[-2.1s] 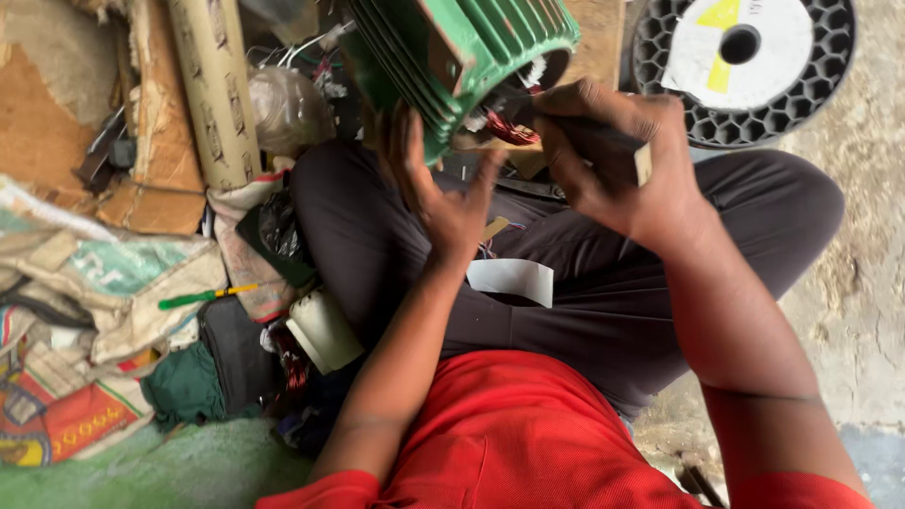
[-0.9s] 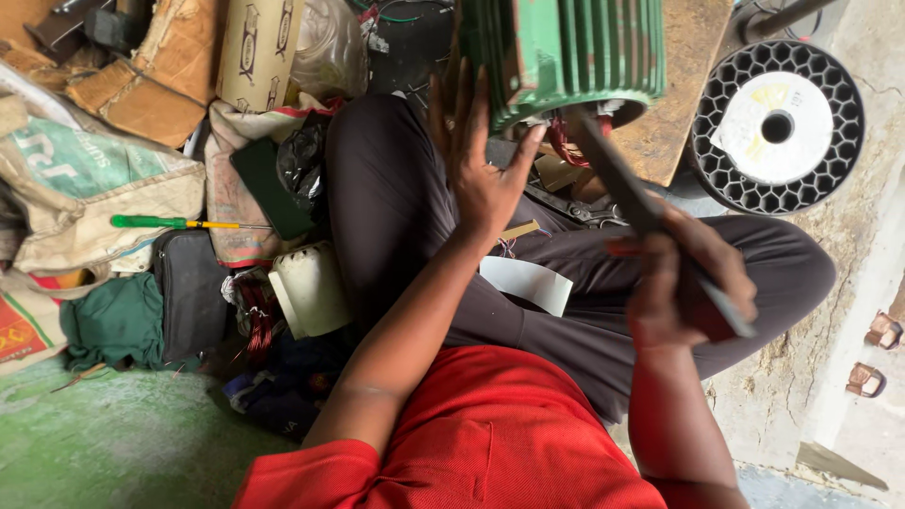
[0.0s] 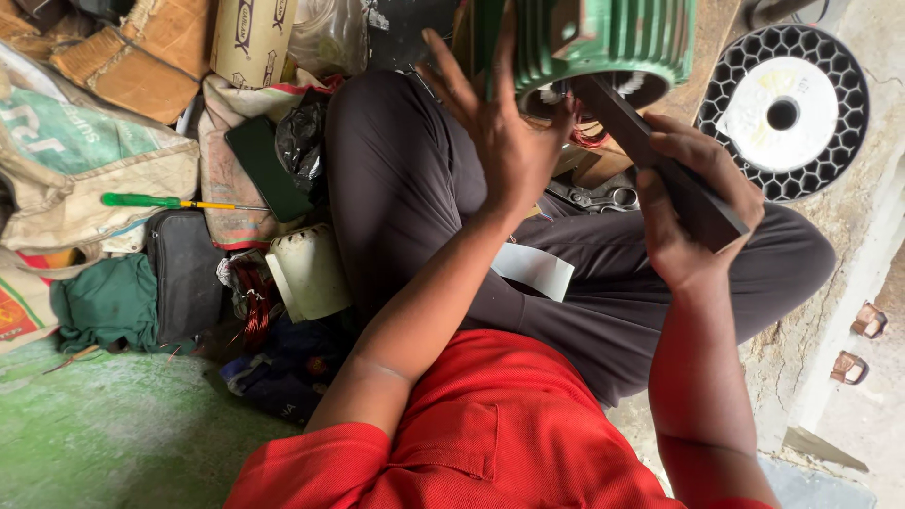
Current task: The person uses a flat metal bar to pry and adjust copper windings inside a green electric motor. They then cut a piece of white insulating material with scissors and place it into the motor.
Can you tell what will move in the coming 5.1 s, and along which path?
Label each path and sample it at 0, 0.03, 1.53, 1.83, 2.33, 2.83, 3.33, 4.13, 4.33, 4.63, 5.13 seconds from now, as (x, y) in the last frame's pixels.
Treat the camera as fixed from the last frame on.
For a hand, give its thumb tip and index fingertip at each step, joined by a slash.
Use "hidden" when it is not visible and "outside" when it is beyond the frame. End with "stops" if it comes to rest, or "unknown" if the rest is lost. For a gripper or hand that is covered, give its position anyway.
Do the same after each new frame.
flat dark metal bar: (658, 160) (658, 159) (627, 165) (627, 153) (607, 170) (633, 163) (645, 163) (615, 170) (606, 175) (596, 176) (636, 163)
green electric motor: (587, 48) (589, 47) (560, 45) stops
left hand: (582, 95)/(505, 24) (580, 95)/(504, 27) (563, 124)/(539, 91) (561, 115)/(553, 98) stops
right hand: (647, 167)/(659, 139) (647, 164)/(659, 138) (625, 153)/(627, 140) (622, 133)/(623, 131) (611, 164)/(613, 159) (608, 160)/(637, 144) (618, 153)/(642, 132) (584, 221)/(610, 139) (575, 256)/(592, 161) (564, 204)/(584, 154) (618, 137)/(617, 97)

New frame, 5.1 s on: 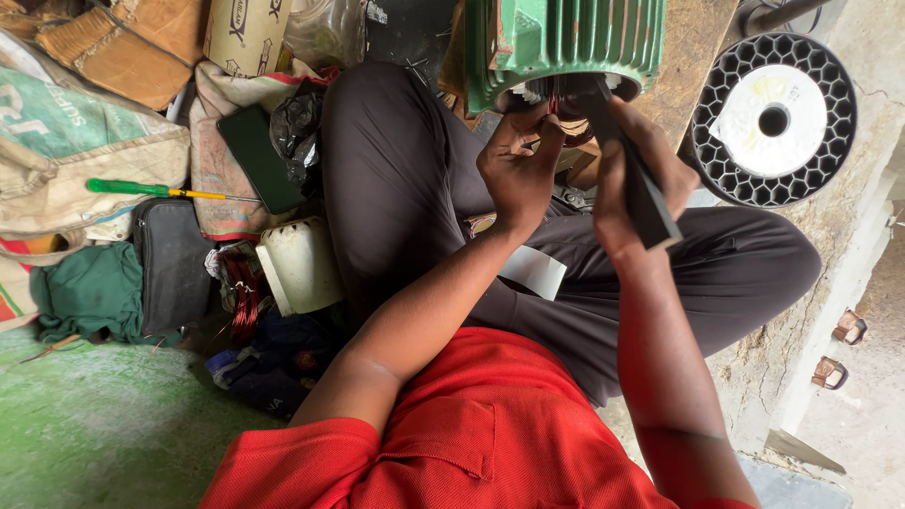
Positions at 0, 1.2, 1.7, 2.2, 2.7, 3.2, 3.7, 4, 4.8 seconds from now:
flat dark metal bar: (632, 167) (624, 157) (604, 179) (633, 180) (632, 167) (583, 178) (641, 177) (619, 175) (640, 177)
left hand: (553, 119)/(550, 104) (555, 118)/(549, 102) (560, 114)/(551, 103) (562, 120)/(561, 111) (566, 123)/(561, 106) (561, 121)/(555, 108) (555, 117)/(552, 109) (555, 116)/(551, 113) (559, 104)/(511, 98)
right hand: (615, 141)/(616, 102) (609, 142)/(606, 105) (596, 173)/(590, 136) (619, 174)/(614, 141) (616, 148)/(614, 117) (574, 168)/(571, 141) (625, 170)/(625, 139) (610, 167)/(611, 139) (628, 165)/(631, 137)

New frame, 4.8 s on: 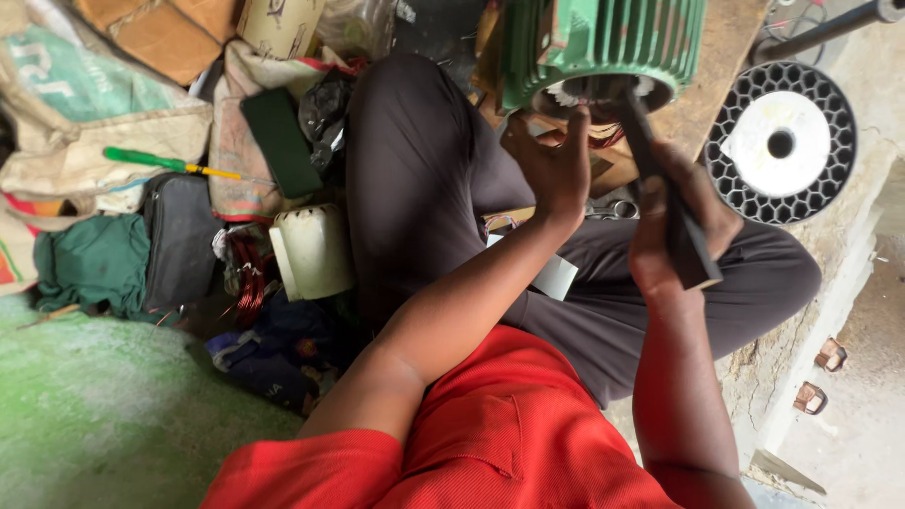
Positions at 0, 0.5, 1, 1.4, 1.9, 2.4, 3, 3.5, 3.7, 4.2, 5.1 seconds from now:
flat dark metal bar: (667, 188) (646, 183) (642, 188) (600, 189) (638, 192) (629, 160) (631, 177) (655, 190) (641, 190) (624, 195) (638, 180)
left hand: (586, 114)/(538, 105) (588, 113)/(542, 105) (585, 117)/(544, 107) (585, 117)/(550, 122) (586, 115)/(544, 111) stops
right hand: (657, 176)/(661, 148) (637, 177)/(642, 148) (632, 180)/(635, 152) (597, 148)/(601, 116) (629, 185)/(633, 150) (615, 132)/(616, 97) (620, 160)/(625, 130) (643, 179)/(651, 154) (630, 187)/(640, 159) (615, 188)/(613, 151) (627, 164)/(629, 132)

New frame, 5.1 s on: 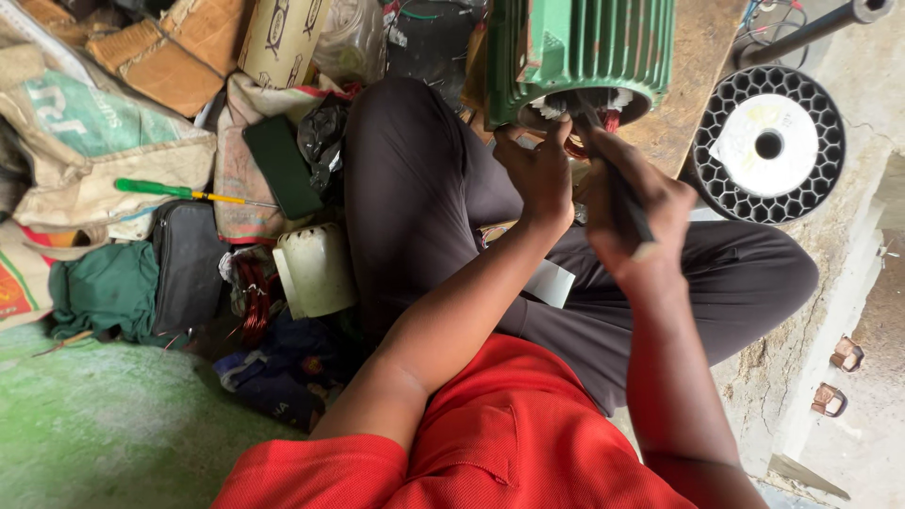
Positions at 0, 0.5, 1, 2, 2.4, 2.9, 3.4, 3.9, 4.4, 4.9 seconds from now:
flat dark metal bar: (615, 177) (608, 161) (676, 238) (685, 284) (690, 312) (560, 170) (640, 271) (622, 369) (635, 378) (635, 378)
white insulation sheet: (549, 283) (549, 283) (549, 283) (549, 283) (549, 283) (549, 283) (549, 283) (574, 277) (539, 253) (562, 262)
left hand: (568, 118)/(532, 120) (571, 120)/(545, 118) (573, 121)/(539, 124) (571, 125)/(536, 128) (568, 127)/(532, 132) (508, 135)/(523, 130) (559, 167)/(529, 150) (544, 274)/(542, 263) (536, 246)/(527, 234) (552, 260)/(545, 239)
right hand: (604, 162)/(603, 131) (587, 129)/(592, 96) (662, 210)/(667, 184) (630, 347)/(620, 337) (638, 289)/(634, 285) (557, 194)/(568, 172) (617, 250)/(622, 239) (562, 357)/(577, 330) (544, 283)/(568, 227) (536, 295)/(579, 238)

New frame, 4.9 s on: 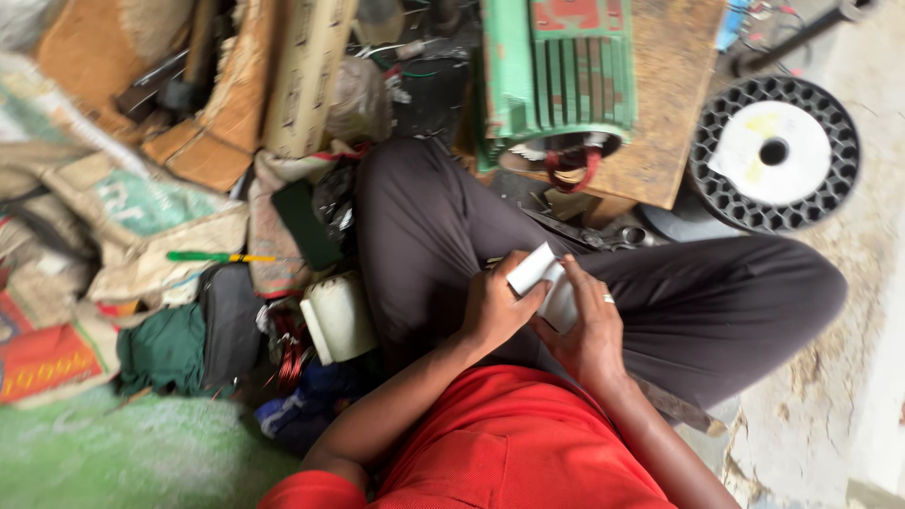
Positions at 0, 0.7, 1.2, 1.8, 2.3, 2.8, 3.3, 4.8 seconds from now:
white insulation sheet: (544, 283) (546, 274) (533, 284) (442, 239) (557, 324) (500, 281) (585, 246) (675, 249)
large metal scissors: (587, 235) (588, 242) (604, 233) (599, 238) (580, 280) (546, 353) (659, 342) (656, 303)
left hand: (546, 282)/(537, 263) (518, 260)/(518, 253) (513, 261)/(510, 246) (403, 227)/(392, 212) (533, 313)/(536, 305) (470, 267)/(477, 259) (473, 215)/(462, 197) (633, 258)/(622, 239)
right hand: (538, 317)/(567, 259) (612, 251)/(611, 251) (571, 239)/(569, 239) (580, 232)/(583, 242) (541, 293)/(536, 267) (553, 333)/(522, 307) (602, 423)/(624, 350) (601, 369)/(615, 321)

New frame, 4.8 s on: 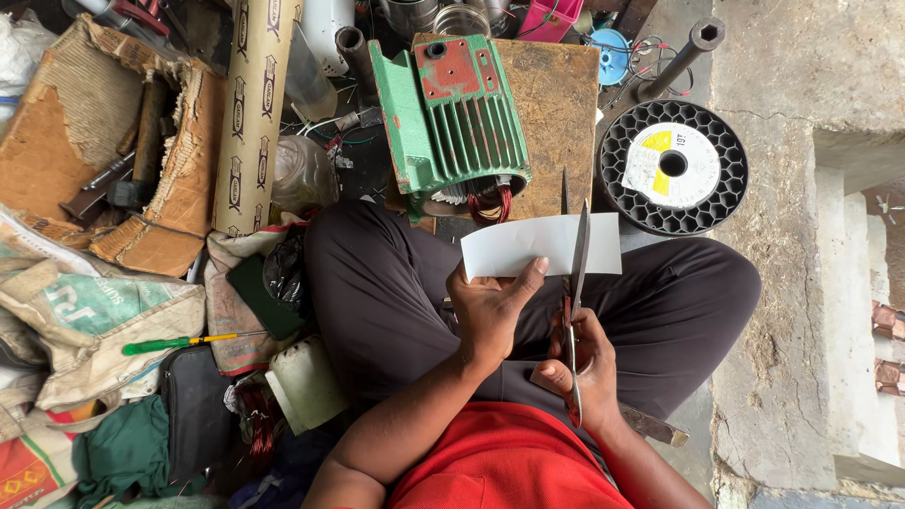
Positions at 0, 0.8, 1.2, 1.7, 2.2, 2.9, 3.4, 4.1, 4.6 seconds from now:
white insulation sheet: (540, 246) (542, 246) (545, 246) (552, 247) (559, 255) (567, 262) (552, 269) (568, 291) (534, 214)
large metal scissors: (573, 300) (576, 298) (573, 297) (578, 293) (585, 291) (595, 288) (605, 281) (660, 270) (573, 338)
left hand: (539, 264)/(529, 249) (541, 264)/(531, 252) (543, 264)/(529, 249) (549, 264)/(533, 247) (556, 272)/(543, 261) (566, 282)/(546, 238) (571, 293)/(552, 249) (548, 300)/(548, 264) (523, 273)/(495, 185)
right hand: (542, 372)/(557, 326) (544, 368)/(558, 325) (543, 368)/(557, 326) (547, 371)/(555, 327) (553, 368)/(560, 325) (564, 371)/(565, 325) (580, 364)/(572, 322) (578, 312)/(611, 306) (548, 404)/(554, 336)

